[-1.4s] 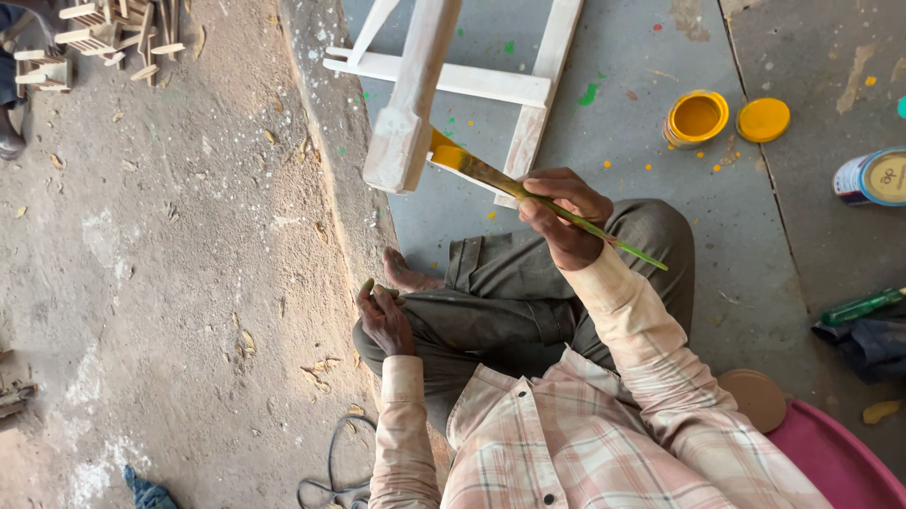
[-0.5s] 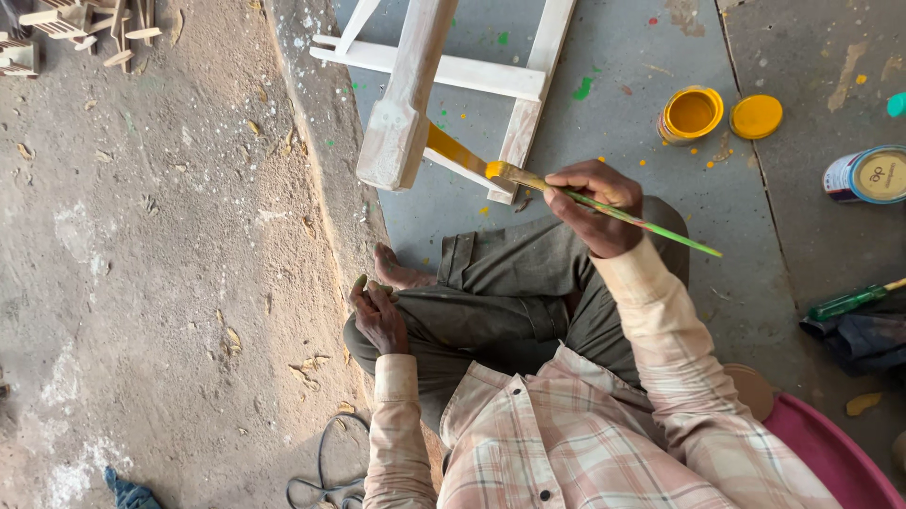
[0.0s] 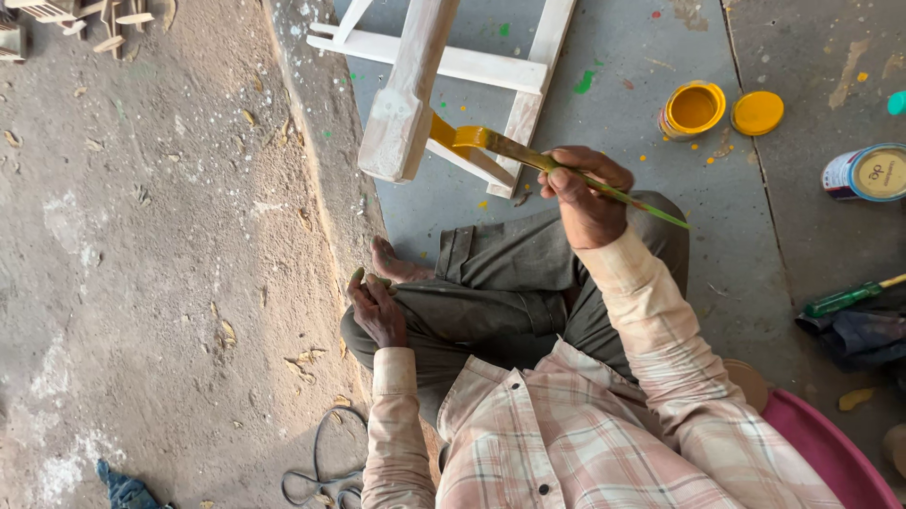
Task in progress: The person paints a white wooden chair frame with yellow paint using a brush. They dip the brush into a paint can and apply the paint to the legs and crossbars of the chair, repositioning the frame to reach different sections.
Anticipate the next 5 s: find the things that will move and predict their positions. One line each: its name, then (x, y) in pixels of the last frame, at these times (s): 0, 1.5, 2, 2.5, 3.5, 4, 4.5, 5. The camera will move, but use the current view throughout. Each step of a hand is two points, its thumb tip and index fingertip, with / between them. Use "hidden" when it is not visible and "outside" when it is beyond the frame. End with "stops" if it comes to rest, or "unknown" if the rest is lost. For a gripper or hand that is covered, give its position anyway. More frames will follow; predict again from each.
white wooden chair frame: (416, 59) (416, 59) hidden hidden (324, 86) (316, 98) stops
green-handled paintbrush: (569, 173) (604, 183) (604, 189) (600, 186) (664, 187) (764, 144) (762, 141) (784, 169)
left hand: (367, 270)/(358, 261) (333, 126)/(312, 100) unknown
right hand: (555, 174)/(554, 155) (586, 158)/(586, 144) (577, 161)/(575, 148) (584, 161)/(582, 146) (649, 164)/(649, 154) (722, 109)/(742, 97) (715, 111)/(732, 101) (744, 135)/(762, 124)

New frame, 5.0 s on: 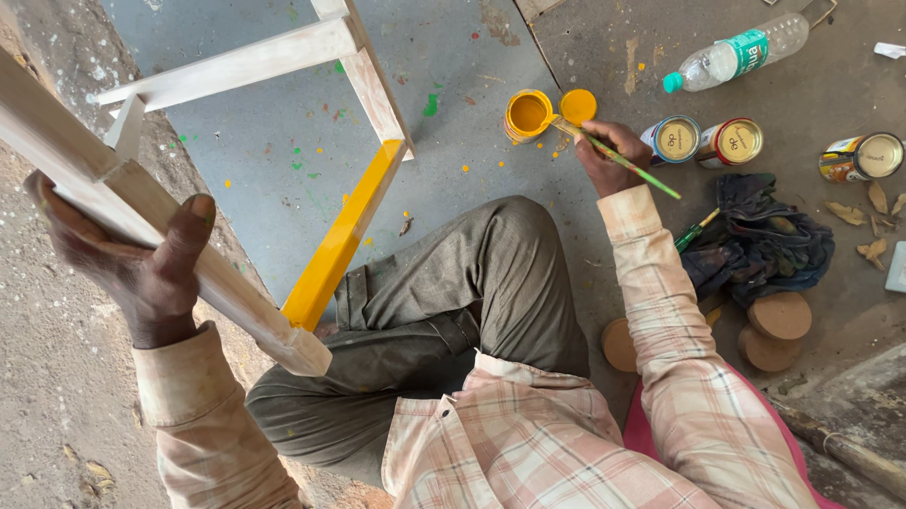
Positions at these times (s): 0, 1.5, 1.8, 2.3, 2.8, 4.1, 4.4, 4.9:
white wooden chair frame: (130, 181) (112, 149) (102, 154) (95, 159) stops
green-handled paintbrush: (609, 153) (443, 198) (433, 200) (438, 196) (437, 193) (459, 220) (463, 178) (451, 182)
left hand: (194, 216)/(74, 165) (183, 177)/(71, 126) (168, 179)/(39, 133) (163, 193)/(29, 147) (164, 190)/(33, 148) (170, 195)/(42, 148) stops
right hand: (572, 130)/(582, 118) (423, 172)/(432, 162) (416, 170)/(426, 157) (415, 161)/(422, 152) (416, 158)/(424, 152) (424, 194)/(424, 189) (427, 163)/(425, 164) (417, 153)/(419, 156)

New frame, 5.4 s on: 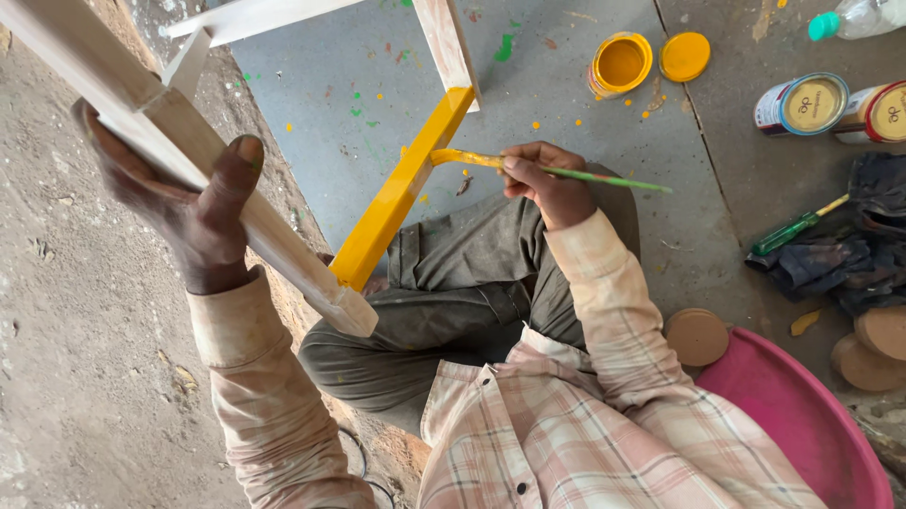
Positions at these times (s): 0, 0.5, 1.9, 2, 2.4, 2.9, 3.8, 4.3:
white wooden chair frame: (167, 110) (168, 110) (168, 112) (160, 115) (160, 119) (167, 117) (160, 100) (150, 99)
green-handled paintbrush: (549, 170) (516, 168) (688, 142) (702, 109) (663, 98) (700, 118) (528, 206) (511, 257)
left hand: (231, 144)/(98, 88) (238, 159)/(99, 97) (231, 156)/(119, 96) (240, 168)/(124, 107) (247, 176)/(150, 118) (245, 163)/(161, 105) (229, 132)/(104, 67) (228, 138)/(95, 68)
right hand: (507, 159)/(502, 156) (488, 142)/(491, 136) (648, 115)/(654, 104) (666, 80)/(677, 69) (629, 71)/(637, 56) (659, 100)/(665, 83) (504, 183)/(512, 172) (473, 237)/(470, 226)

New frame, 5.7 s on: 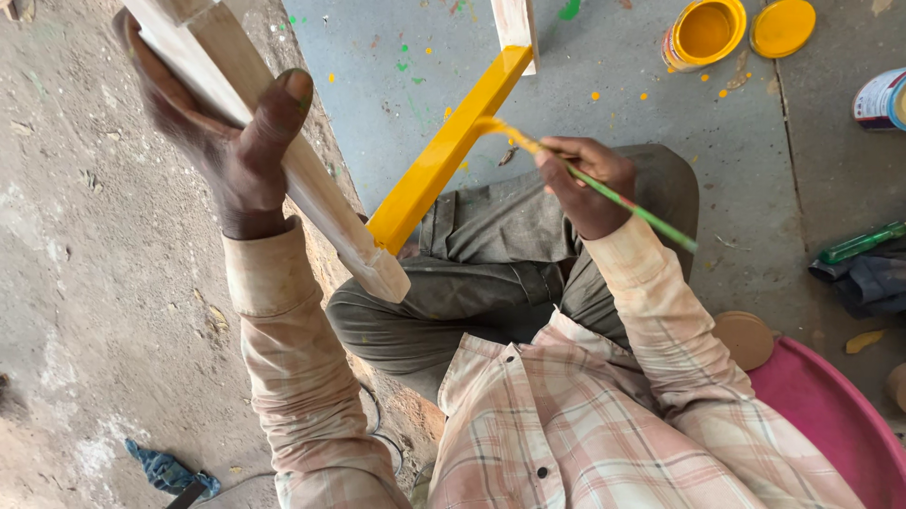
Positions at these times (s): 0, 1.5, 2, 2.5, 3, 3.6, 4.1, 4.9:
white wooden chair frame: (212, 35) (237, 61) (211, 42) (217, 38) (214, 42) (215, 42) (219, 51) (228, 56)
green-handled paintbrush: (583, 178) (544, 241) (563, 209) (589, 151) (590, 193) (598, 108) (605, 151) (581, 79)
left hand: (293, 96)/(138, 10) (308, 93)/(181, 4) (296, 86)/(177, 1) (299, 91)/(178, 3) (292, 93)/(171, 16) (293, 84)/(184, 12) (292, 89)/(182, 24) (300, 96)/(193, 28)
right hand: (541, 158)/(543, 144) (506, 241)/(496, 228) (517, 206)/(509, 194) (554, 117)/(559, 107) (549, 181)/(543, 172) (562, 82)/(565, 82) (562, 137)/(555, 132) (546, 50)/(553, 52)

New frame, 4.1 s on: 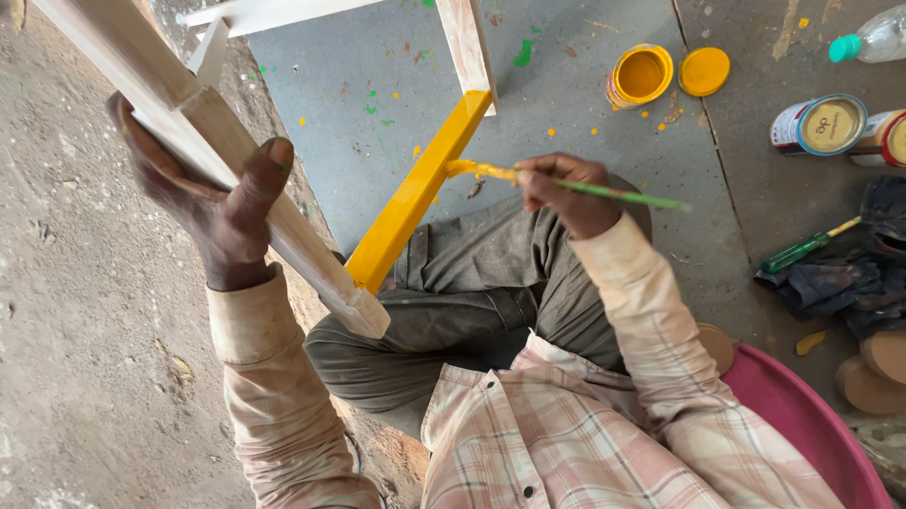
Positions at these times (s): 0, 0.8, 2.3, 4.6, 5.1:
white wooden chair frame: (198, 110) (208, 115) (218, 104) hidden hidden
green-handled paintbrush: (563, 184) (536, 120) (554, 171) (698, 226) (714, 226)
left hand: (271, 143)/(160, 87) (279, 149)/(171, 89) (291, 158)/(168, 80) unknown
right hand: (524, 173)/(517, 169) (503, 97)/(509, 97) (514, 143)/(520, 131) (679, 193)/(681, 183) (698, 190)/(701, 179)

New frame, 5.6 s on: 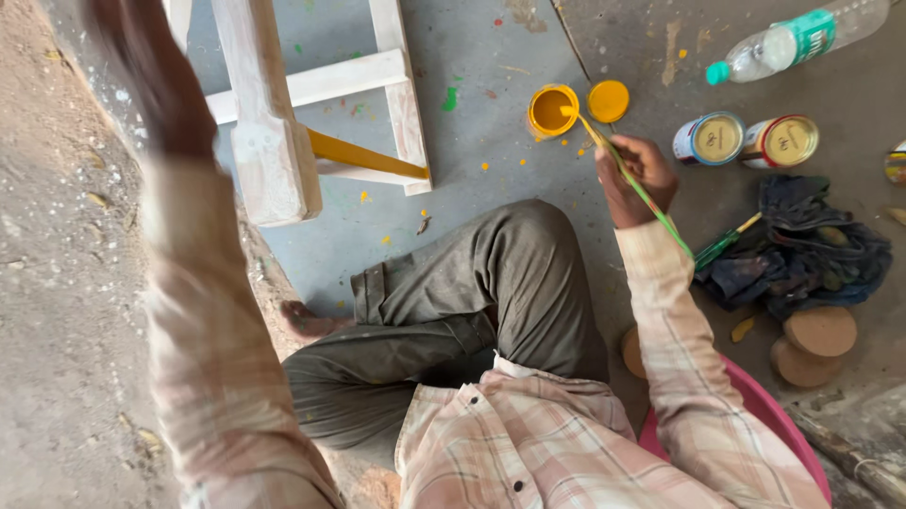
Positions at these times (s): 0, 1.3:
green-handled paintbrush: (627, 175) (660, 153)
left hand: outside (340, 289)/(327, 278)
right hand: (596, 144)/(609, 130) (611, 127)/(622, 111)

